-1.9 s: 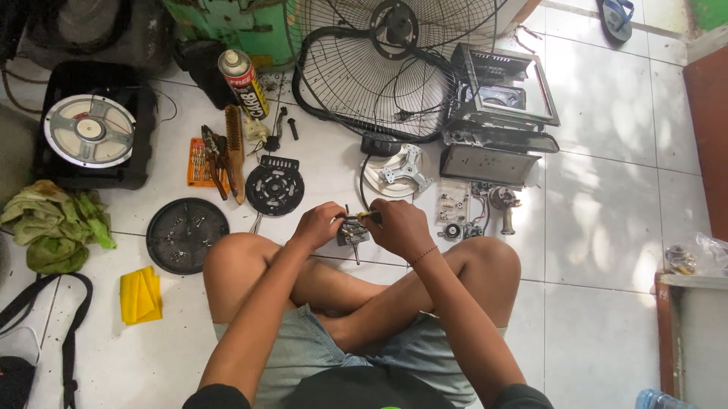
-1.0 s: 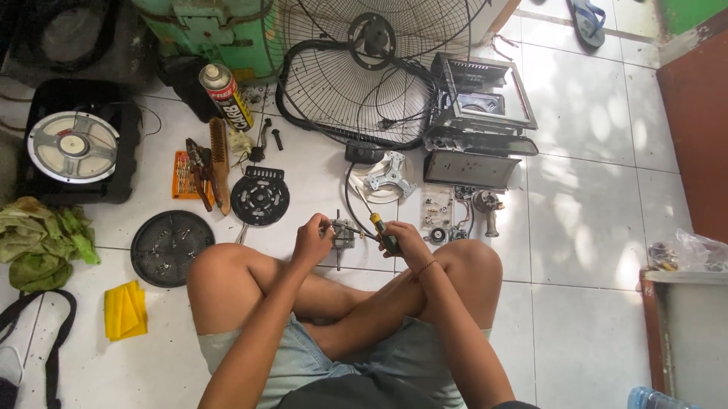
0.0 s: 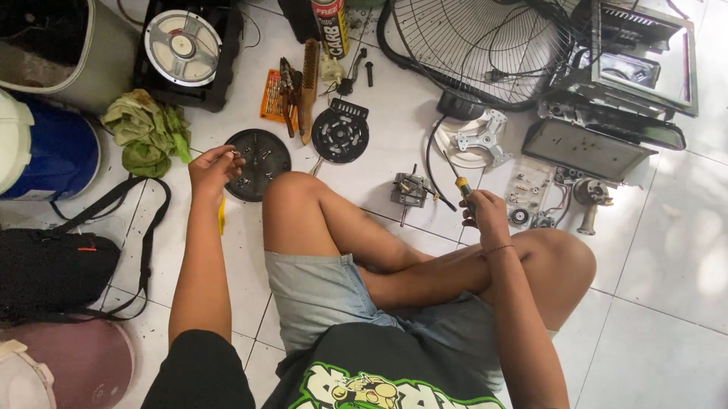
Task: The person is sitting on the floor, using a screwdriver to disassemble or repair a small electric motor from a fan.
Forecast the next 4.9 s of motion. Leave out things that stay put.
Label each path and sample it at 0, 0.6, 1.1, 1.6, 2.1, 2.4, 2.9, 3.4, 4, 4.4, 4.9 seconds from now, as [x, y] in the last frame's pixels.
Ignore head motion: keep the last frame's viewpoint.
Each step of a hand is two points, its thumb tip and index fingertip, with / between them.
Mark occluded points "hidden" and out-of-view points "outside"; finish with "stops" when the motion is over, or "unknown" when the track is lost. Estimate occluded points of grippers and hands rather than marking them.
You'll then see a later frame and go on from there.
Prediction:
yellow and black screwdriver: [462, 184] [461, 184] [462, 186] [464, 182] [453, 219] [446, 215] stops
small metal screw: [235, 153] [249, 160] hidden hidden hidden hidden hidden hidden hidden hidden hidden
left hand: [228, 154]/[231, 148] [246, 159]/[246, 155] [250, 156]/[248, 149] [383, 184]/[386, 163] [405, 207]/[406, 165] [407, 207]/[412, 172] stops
right hand: [469, 195]/[466, 193] [467, 195]/[465, 194] [468, 198]/[466, 197] [466, 196]/[475, 185] [459, 228]/[466, 220] [454, 221]/[463, 213] [452, 222]/[460, 215] [453, 222]/[460, 216] [440, 219]/[450, 207] [445, 218]/[452, 207] [446, 217]/[455, 206]

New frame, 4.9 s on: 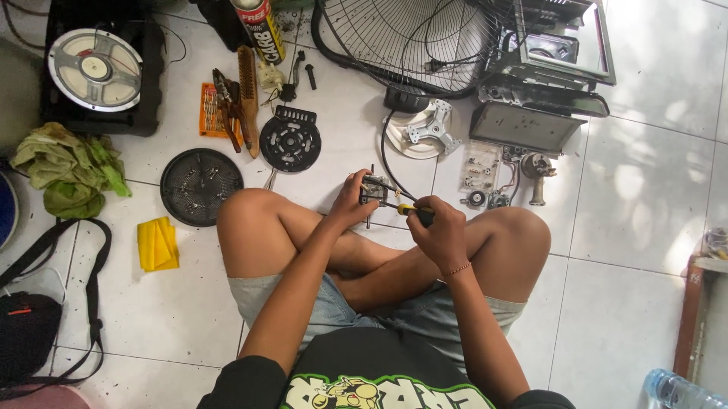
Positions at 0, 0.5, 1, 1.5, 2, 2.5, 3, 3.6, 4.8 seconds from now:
yellow and black screwdriver: [406, 209] [403, 208] [400, 208] [401, 210] [402, 207] [388, 197] [390, 197] [397, 199] [397, 200]
right hand: [410, 214]/[417, 203] [406, 214]/[410, 201] [400, 217]/[405, 202] [404, 221]/[402, 208] [408, 209]/[414, 204] [398, 203]/[406, 212] [400, 207]/[407, 208] [404, 199]/[415, 200] [400, 205]/[416, 201]

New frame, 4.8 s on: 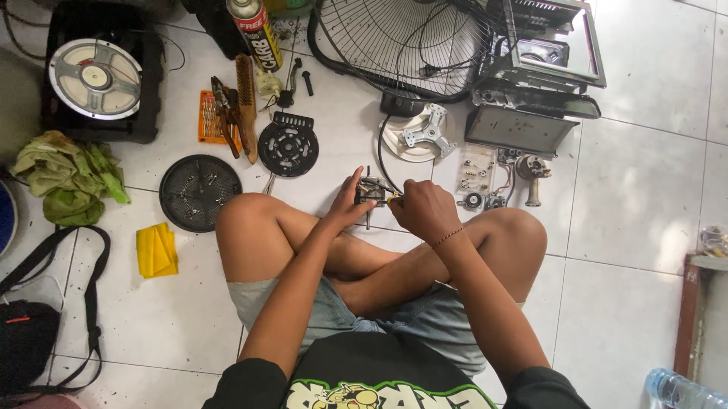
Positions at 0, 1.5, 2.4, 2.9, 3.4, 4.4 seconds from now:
right hand: [397, 206]/[412, 202] [397, 203]/[399, 190] [390, 190]/[417, 206] [404, 199]/[405, 184] [387, 190]/[415, 200] [389, 189]/[419, 203]

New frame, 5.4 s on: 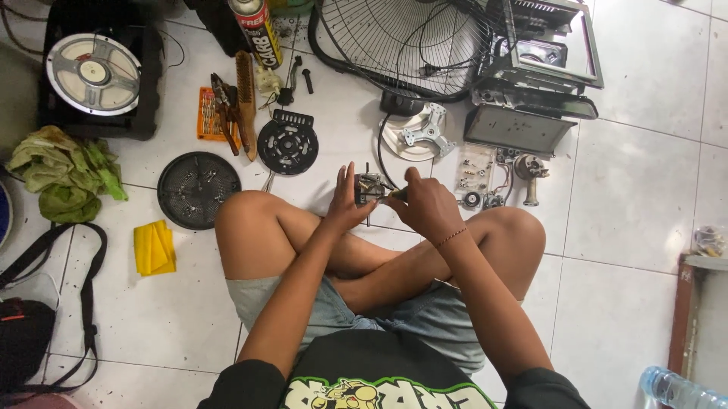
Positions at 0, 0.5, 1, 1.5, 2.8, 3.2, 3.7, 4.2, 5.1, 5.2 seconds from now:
left hand: [376, 201]/[354, 160] [375, 201]/[381, 194] stops
right hand: [393, 200]/[412, 186] [406, 201]/[419, 202] [398, 210]/[407, 195] [386, 195]/[411, 198] [397, 196]/[416, 198] [396, 199]/[414, 200] [398, 204]/[413, 204] [389, 201]/[395, 183] [405, 196]/[413, 197] [397, 200]/[399, 191]

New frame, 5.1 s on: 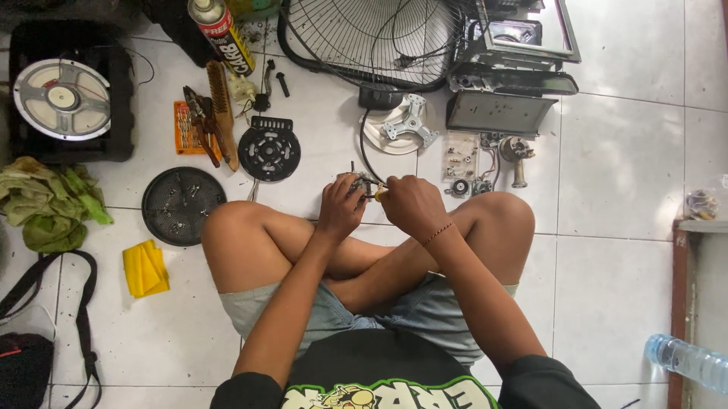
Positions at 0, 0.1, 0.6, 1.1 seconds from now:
right hand: [390, 194]/[398, 194] [383, 199]/[384, 189] [370, 192]/[395, 198] [384, 198]/[395, 199]

